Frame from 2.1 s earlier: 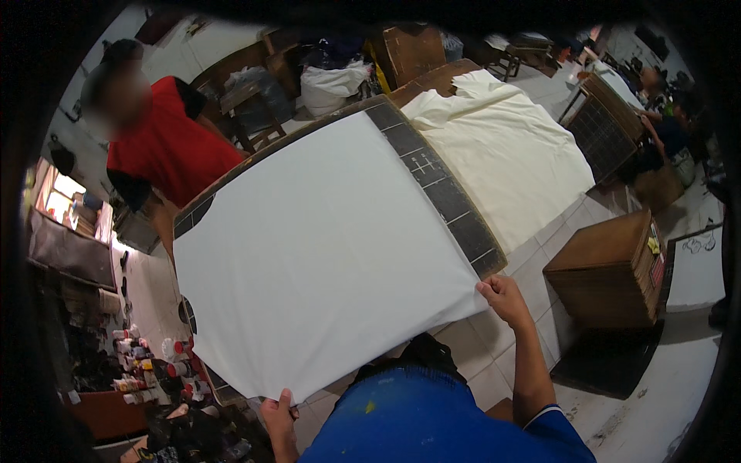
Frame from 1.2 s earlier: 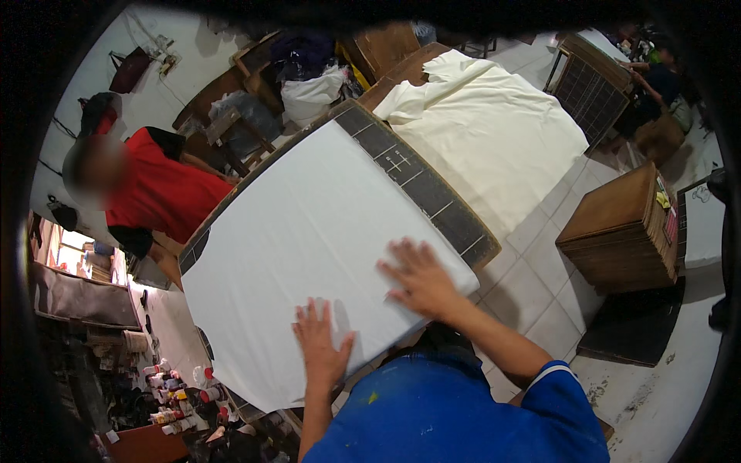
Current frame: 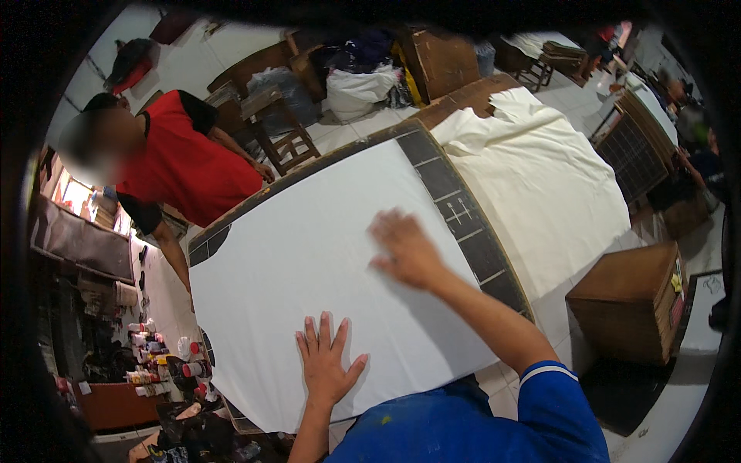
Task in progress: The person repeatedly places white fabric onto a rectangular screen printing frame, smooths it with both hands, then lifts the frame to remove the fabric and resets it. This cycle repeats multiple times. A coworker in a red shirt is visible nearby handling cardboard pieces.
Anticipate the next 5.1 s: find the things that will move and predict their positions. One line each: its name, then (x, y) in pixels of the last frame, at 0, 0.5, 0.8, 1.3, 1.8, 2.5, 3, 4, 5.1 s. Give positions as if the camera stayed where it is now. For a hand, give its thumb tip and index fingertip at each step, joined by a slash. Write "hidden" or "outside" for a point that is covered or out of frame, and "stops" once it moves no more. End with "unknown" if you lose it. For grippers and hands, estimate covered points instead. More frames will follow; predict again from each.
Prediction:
white fabric shirt panel: (336, 284) (336, 284) (336, 284) (336, 284) (336, 284) (336, 284) (326, 271) (306, 288) (319, 298)
left hand: (365, 356)/(345, 323) (371, 358)/(349, 328) (373, 357)/(349, 325) (334, 298)/(305, 269) (357, 352)/(345, 317) (347, 418)/(336, 402) (225, 390)/(214, 376) (219, 380)/(217, 370) (223, 405)/(217, 399)
right hand: (377, 261)/(379, 226) (367, 190)/(372, 164) (343, 232)/(331, 204) (297, 240)/(284, 213) (343, 306)/(322, 285) (359, 376)/(335, 356) (311, 368)/(288, 345) unknown

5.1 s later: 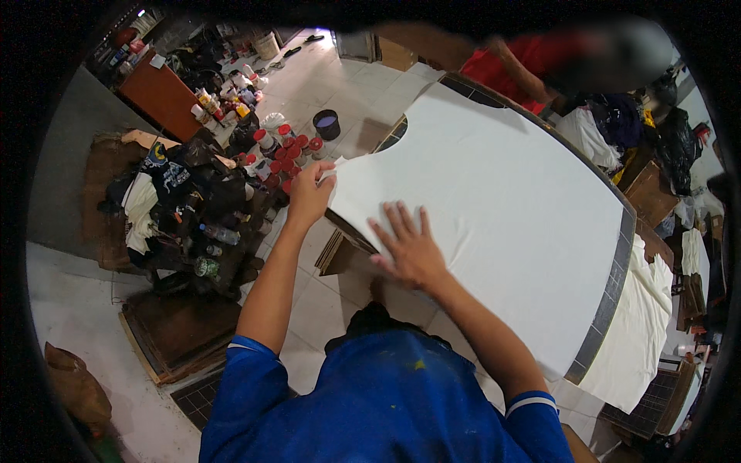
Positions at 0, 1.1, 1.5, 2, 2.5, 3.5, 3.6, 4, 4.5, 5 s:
white fabric shirt panel: (492, 214) (507, 229) (507, 229) (507, 229) (507, 229) hidden hidden hidden hidden hidden
white fabric shirt panel: (634, 324) (634, 324) (634, 324) (634, 324) (634, 324) (619, 332) (618, 332) (629, 336) (632, 328) (646, 414)
left hand: (332, 180)/(330, 170) (475, 150)/(476, 121) (456, 160)/(448, 131) (513, 327)/(517, 286) (584, 401)/(604, 382) (609, 389)/(612, 371) (611, 387)/(614, 368) (607, 379)/(609, 360) (587, 364)/(592, 347) (604, 437)/(630, 415)
right hand: (374, 258)/(370, 223) (395, 266)/(404, 230) (427, 342)/(426, 316) (524, 393)/(525, 385) (565, 407)/(565, 401) (649, 374)/(647, 376) (647, 375)/(645, 376) (647, 385)/(647, 382) (695, 364)/(696, 355) unknown

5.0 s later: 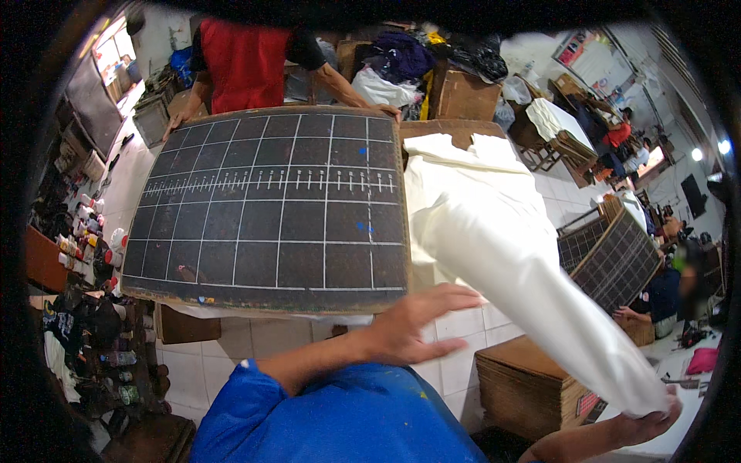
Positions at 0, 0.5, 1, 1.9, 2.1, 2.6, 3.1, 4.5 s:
white fabric shirt panel: (521, 284) (482, 456) outside (251, 299) (245, 208) (266, 154) (202, 95) (266, 177)
left hand: (460, 352)/(480, 303) outside (324, 391)/(327, 379) (48, 319)/(41, 316) unknown
right hand: (662, 410)/(668, 389) outside outside (664, 199)/(657, 184) (646, 99)/(642, 78) outside (510, 48)/(491, 51) (373, 231)/(377, 221)

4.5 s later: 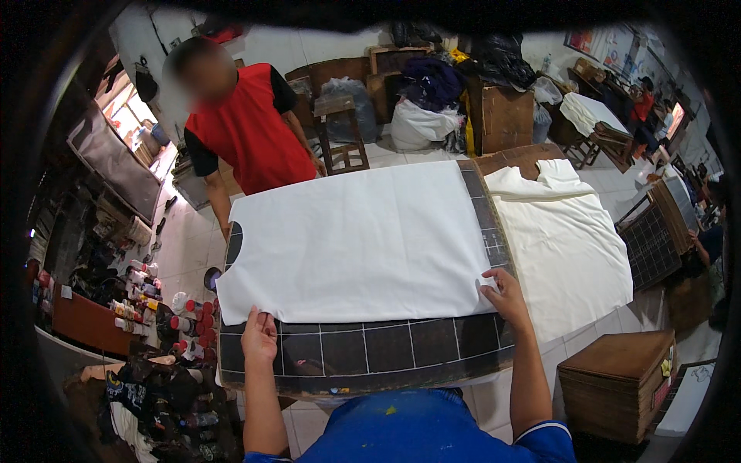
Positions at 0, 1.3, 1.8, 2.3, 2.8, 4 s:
white fabric shirt panel: (357, 245) (358, 268) (355, 277) (361, 285) (361, 289) (358, 295)
left hand: (253, 306)/(256, 308) (244, 344)/(252, 348) (256, 351)/(262, 354) (249, 367)/(258, 366) (250, 373)/(260, 374) (252, 384)/(263, 386)
right hand: (484, 290)/(485, 279) (482, 319)/(484, 318) (478, 323)/(482, 319) (486, 336)/(488, 334) (485, 346)/(487, 344) (484, 353)/(488, 351)

